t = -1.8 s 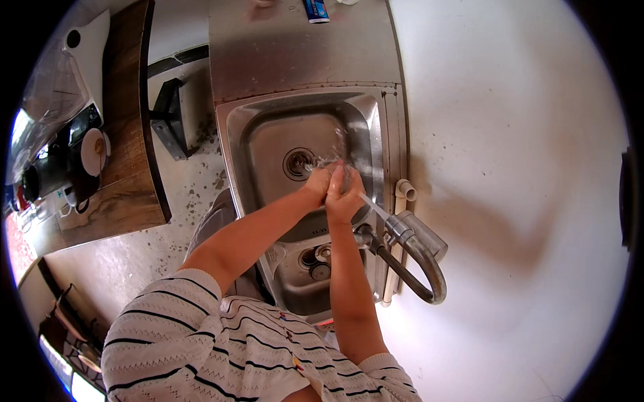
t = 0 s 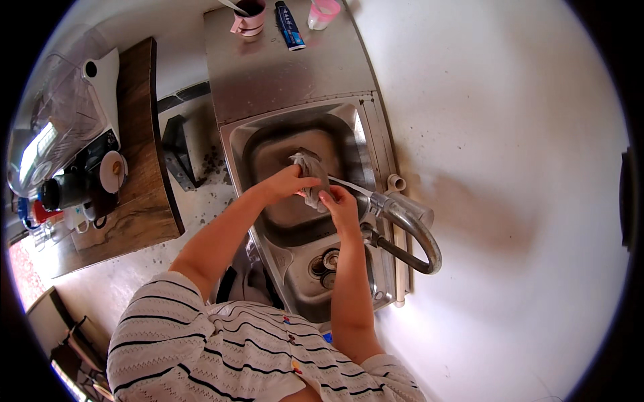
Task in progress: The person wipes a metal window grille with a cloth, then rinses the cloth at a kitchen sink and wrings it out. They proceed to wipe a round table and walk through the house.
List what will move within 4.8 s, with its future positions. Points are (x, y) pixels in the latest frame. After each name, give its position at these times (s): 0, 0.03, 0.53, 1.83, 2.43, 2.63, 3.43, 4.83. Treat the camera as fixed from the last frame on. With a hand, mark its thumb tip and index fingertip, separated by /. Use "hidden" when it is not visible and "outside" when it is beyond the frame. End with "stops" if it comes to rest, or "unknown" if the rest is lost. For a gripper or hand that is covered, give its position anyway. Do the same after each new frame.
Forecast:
grey cleaning cloth: (313, 179) (315, 179) (320, 175) (317, 181) (324, 190) (322, 188) (320, 182) (319, 183)
left hand: (318, 178)/(319, 179) (316, 174)/(317, 176) (299, 157)/(294, 152) (308, 159)/(320, 173) (324, 173)/(331, 180) (317, 170)/(320, 179) (319, 162)/(323, 169) (325, 168)/(338, 174)
right hand: (324, 192)/(325, 184) (329, 189)/(330, 182) (342, 181)/(352, 178) (311, 185)/(321, 182) (340, 168)/(330, 166) (341, 169)/(339, 165) (332, 163)/(333, 179) (310, 172)/(317, 168)

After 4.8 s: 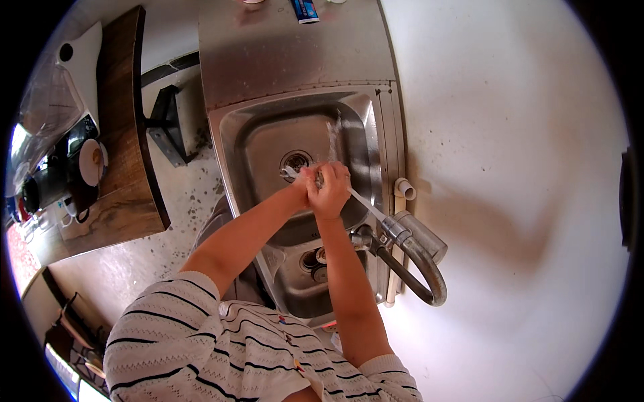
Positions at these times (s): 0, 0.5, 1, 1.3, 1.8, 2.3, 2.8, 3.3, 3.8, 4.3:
grey cleaning cloth: (320, 180) (326, 180) (328, 193) (325, 189) (325, 181) (330, 181) (316, 189) (324, 178) (326, 189) (335, 182)
left hand: (328, 162)/(342, 171) (314, 149)/(318, 155) (324, 170)/(332, 174) (334, 166)/(348, 178) (320, 153)/(316, 150) (314, 168)/(327, 150) (326, 182)/(329, 174) (319, 152)/(314, 146) (335, 161)/(346, 175) (333, 164)/(336, 173)
right hand: (311, 169)/(319, 164) (346, 171)/(343, 174) (323, 190)/(329, 184) (309, 180)/(321, 178) (359, 179)/(349, 175) (353, 181)/(354, 174) (325, 167)/(329, 185) (338, 178)/(341, 170) (318, 182)/(323, 179) (358, 168)/(342, 184)

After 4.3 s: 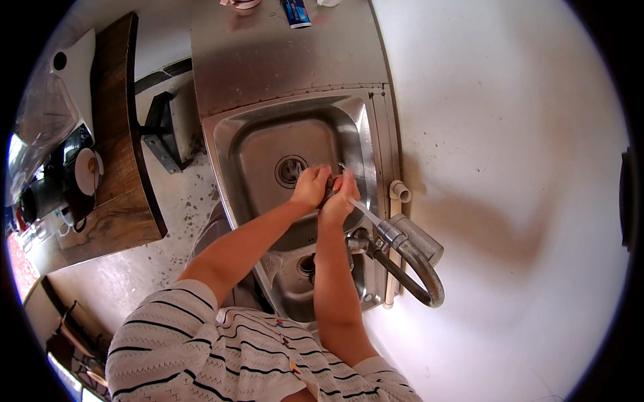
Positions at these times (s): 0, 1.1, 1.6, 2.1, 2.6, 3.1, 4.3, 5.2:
grey cleaning cloth: (330, 187) (330, 194) (328, 186) (318, 194) (315, 181) (318, 181) (320, 160) (310, 180)
left hand: (328, 168)/(330, 177) (292, 201)/(293, 180) (312, 170)/(312, 154) (306, 170)/(304, 167) (321, 174)/(332, 189) (292, 176)/(280, 156) (330, 141)/(334, 129) (313, 165)/(324, 171)
right hand: (352, 172)/(337, 188) (369, 201)/(375, 191) (353, 203)/(357, 183) (344, 207)/(347, 192) (323, 178)/(325, 187) (348, 188)/(346, 170) (303, 182)/(318, 170) (299, 181)/(327, 170)

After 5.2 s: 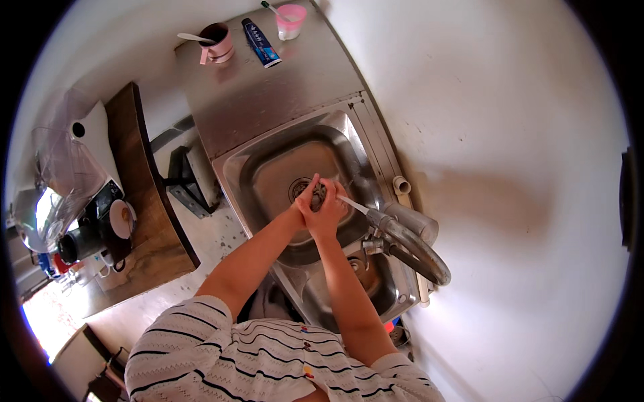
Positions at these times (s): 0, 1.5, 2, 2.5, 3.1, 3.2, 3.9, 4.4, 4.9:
grey cleaning cloth: (318, 195) (325, 213) (326, 204) (325, 206) (332, 202) (329, 205) (323, 205) (330, 209) (335, 212)
left hand: (319, 182)/(331, 185) (327, 204)/(334, 209) (316, 196)/(324, 208) (325, 189)/(334, 191) (312, 189)/(315, 194) (312, 187)/(312, 190) (323, 184)/(332, 197) (328, 197)/(347, 204) (340, 224)/(349, 223)
right hand: (306, 197)/(328, 182) (343, 176)/(344, 176) (340, 182)/(342, 180) (313, 194)/(322, 202) (359, 182)/(357, 184) (354, 187)/(357, 184) (331, 214)/(329, 206) (366, 182)/(342, 168) (347, 171)/(345, 191)

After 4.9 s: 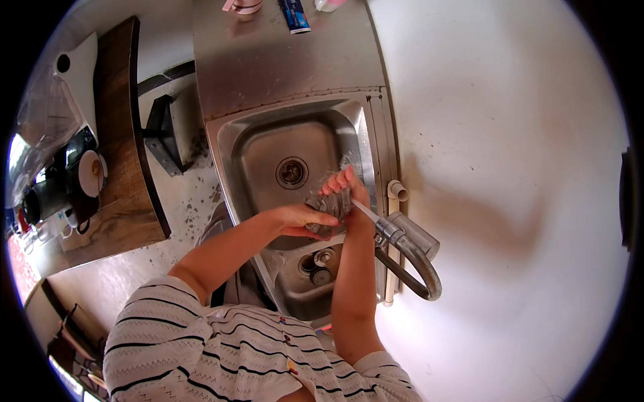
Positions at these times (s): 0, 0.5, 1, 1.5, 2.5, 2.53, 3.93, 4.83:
grey cleaning cloth: (330, 204) (314, 198) (322, 195) (320, 231) (320, 219) (318, 218) hidden (112, 316)
left hand: (333, 218)/(339, 217) (326, 209)/(319, 199) (330, 186)/(332, 199) (330, 249)/(327, 242) (328, 222)/(320, 215) (327, 220)/(319, 213) (323, 240)/(320, 222) (107, 322)/(116, 310)
right hand: (351, 164)/(345, 185) (319, 170)/(320, 179) (335, 169)/(329, 161) (331, 194)/(325, 214) (326, 189)/(323, 200) (325, 187)/(323, 197) (300, 220)/(304, 223) (106, 319)/(96, 299)

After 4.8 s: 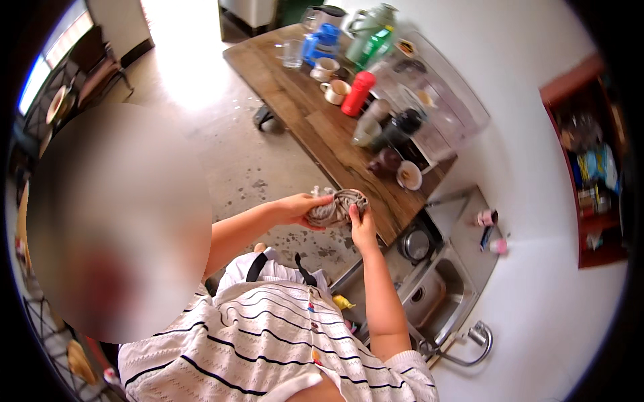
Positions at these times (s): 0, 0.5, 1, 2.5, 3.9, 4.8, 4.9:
grey cleaning cloth: (336, 207) (216, 171) (199, 175) (142, 345) (161, 321) (169, 314) (185, 331)
left hand: (330, 200)/(330, 208) (216, 187)/(199, 173) (190, 193)/(185, 181) (161, 361)/(154, 356) (180, 350)/(173, 353) (188, 319)/(173, 319) (206, 335)/(190, 335)
right hand: (353, 205)/(356, 191) (223, 158)/(215, 145) (204, 143)/(196, 150) (117, 327)/(117, 330) (148, 291)/(141, 287) (174, 312)/(160, 306) (192, 330)/(177, 325)

